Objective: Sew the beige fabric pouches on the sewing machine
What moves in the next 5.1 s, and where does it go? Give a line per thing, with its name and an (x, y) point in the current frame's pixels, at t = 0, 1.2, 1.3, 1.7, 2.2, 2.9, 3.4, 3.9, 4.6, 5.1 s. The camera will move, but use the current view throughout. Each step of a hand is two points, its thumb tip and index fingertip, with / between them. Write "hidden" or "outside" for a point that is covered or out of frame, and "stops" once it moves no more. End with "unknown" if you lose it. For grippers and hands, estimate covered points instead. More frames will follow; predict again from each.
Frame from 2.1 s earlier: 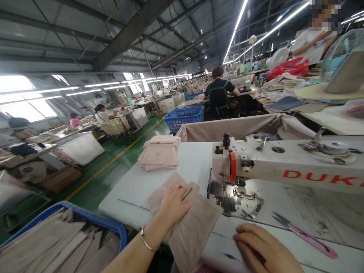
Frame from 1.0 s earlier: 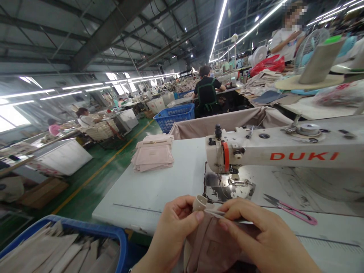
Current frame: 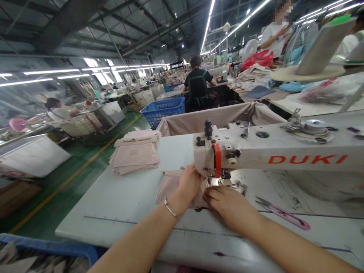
beige zippered fabric pouch: (181, 188) (184, 191) (184, 190) (184, 191) (186, 191) (187, 191) (188, 186) (188, 186) (188, 186) (188, 181)
left hand: (203, 175)/(205, 175) (208, 191)/(213, 186) (208, 191)/(214, 186) (208, 191)/(214, 188) (204, 211)/(214, 203) (208, 209)/(220, 203) (212, 204)/(218, 200) (210, 207)/(216, 207) (210, 204)/(218, 205) (211, 200)/(216, 200)
right hand: (213, 206)/(203, 202) (217, 219)/(207, 209) (217, 218)/(207, 209) (217, 216)/(207, 207) (242, 202)/(228, 198) (220, 219)/(216, 222) (219, 219)/(213, 217) (225, 217)/(218, 216) (224, 217)/(219, 217) (224, 212)/(215, 209)

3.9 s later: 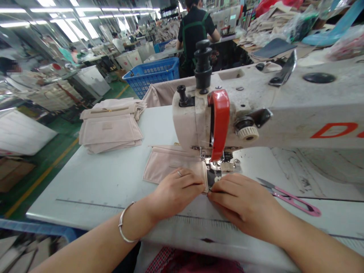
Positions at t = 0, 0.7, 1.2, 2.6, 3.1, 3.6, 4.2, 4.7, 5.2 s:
beige zippered fabric pouch: (175, 167) (174, 167) (175, 160) (174, 154) (171, 147) (174, 198) (181, 204) stops
left hand: (200, 191)/(208, 190) (200, 188)/(209, 189) (202, 182)/(208, 181) (196, 174)/(206, 175) (198, 161)/(202, 165) (200, 173)/(205, 173) (190, 190)/(210, 184) (192, 182)/(201, 183) (196, 193)/(210, 183)
right hand: (218, 202)/(209, 200) (216, 201)/(209, 201) (217, 196)/(206, 192) (216, 187)/(205, 177) (215, 185)/(205, 174) (215, 185)/(205, 175) (219, 194)/(205, 191) (218, 198)/(202, 192) (221, 198)/(207, 196)

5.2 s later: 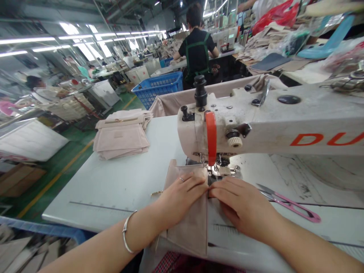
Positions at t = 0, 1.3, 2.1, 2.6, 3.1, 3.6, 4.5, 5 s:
beige zippered fabric pouch: (187, 209) (189, 204) (190, 204) (189, 203) (187, 194) (187, 189) (187, 174) (186, 159)
right hand: (223, 203)/(209, 200) (219, 249)/(204, 234) (220, 257)/(212, 253) (226, 258)/(215, 247) (220, 255)/(207, 240) (220, 241)/(206, 227) (217, 220)/(205, 208) (215, 196)/(206, 183)

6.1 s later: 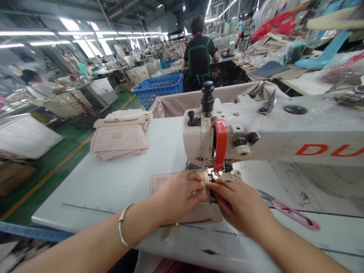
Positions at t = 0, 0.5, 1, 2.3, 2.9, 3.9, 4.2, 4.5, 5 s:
beige zippered fabric pouch: (179, 199) (179, 196) (179, 195) (179, 180) (180, 163) stops
left hand: (207, 193)/(207, 190) (206, 221)/(212, 201) (204, 220)/(213, 203) (203, 202)/(209, 195) (197, 183)/(203, 179) (202, 177)/(206, 178) (202, 174)/(206, 176) stops
right hand: (220, 193)/(207, 184) (223, 197)/(210, 195) (222, 201)/(211, 198) (221, 197)/(207, 183) (224, 185)/(219, 179) (216, 183)/(208, 181) (216, 181)/(208, 178) (216, 182)/(208, 179) (215, 181)/(205, 176)

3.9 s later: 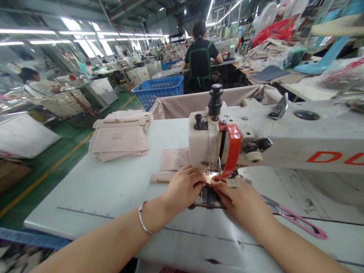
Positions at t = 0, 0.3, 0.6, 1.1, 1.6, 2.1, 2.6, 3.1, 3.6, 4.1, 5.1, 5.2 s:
beige zippered fabric pouch: (179, 167) (180, 165) (180, 165) (179, 166) (172, 166) (172, 202) outside hidden hidden hidden hidden hidden
beige zippered fabric pouch: (119, 136) (119, 136) (119, 136) (119, 136) (119, 136) (119, 136) (119, 136) (118, 137) (112, 146) (151, 230) outside outside
left hand: (204, 181)/(209, 183) (204, 178)/(209, 180) (204, 178)/(208, 180) (202, 178)/(206, 179) (200, 179)/(203, 181) (182, 254)/(190, 215) outside (122, 149)/(129, 139) (126, 172)/(126, 169) (168, 210)/(168, 208) (167, 261)/(172, 239) (166, 260)/(174, 241)
right hand: (219, 188)/(211, 186) (219, 186)/(211, 182) (219, 187)/(210, 183) (218, 186)/(207, 180) (213, 188)/(209, 188) (225, 194)/(215, 185) unknown

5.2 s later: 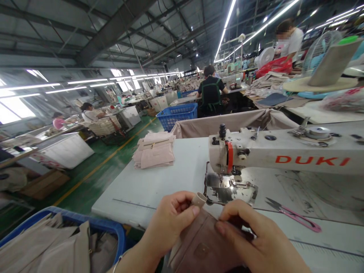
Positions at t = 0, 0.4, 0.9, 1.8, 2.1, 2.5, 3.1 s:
beige zippered fabric pouch: (202, 243) (188, 196) (198, 183) (200, 188) stops
left hand: (201, 209)/(203, 205) (208, 182)/(210, 180) (217, 172)/(218, 171) (221, 190)/(225, 188) (221, 189)/(227, 188) (220, 189)/(227, 186) (226, 214)/(227, 189)
right hand: (224, 225)/(220, 228) (215, 209)/(209, 205) (226, 194)/(218, 191) (228, 200)/(220, 197) (229, 200)/(221, 196) (229, 202)/(221, 196) (247, 205)/(228, 200)

